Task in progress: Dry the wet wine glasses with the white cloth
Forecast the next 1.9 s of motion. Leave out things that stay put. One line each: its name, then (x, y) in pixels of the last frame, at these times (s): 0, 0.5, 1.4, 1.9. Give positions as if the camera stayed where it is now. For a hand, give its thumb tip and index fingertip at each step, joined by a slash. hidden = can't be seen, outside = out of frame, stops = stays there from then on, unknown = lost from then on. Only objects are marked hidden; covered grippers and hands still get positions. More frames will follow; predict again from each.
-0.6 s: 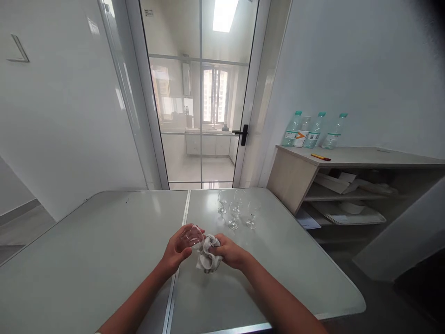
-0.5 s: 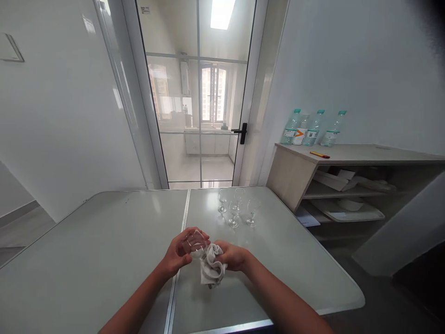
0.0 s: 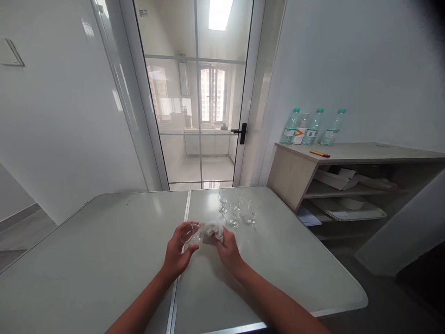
clear wine glass: (194, 234) (205, 248) (191, 230) (198, 232)
white cloth: (213, 232) (215, 236) (213, 247) (207, 254)
left hand: (196, 243)/(190, 224) (203, 255)/(203, 234) (197, 234)/(189, 219) (203, 236)/(196, 218)
right hand: (213, 237)/(211, 238) (206, 240)/(208, 241) (216, 255)/(204, 250) (212, 267)/(198, 251)

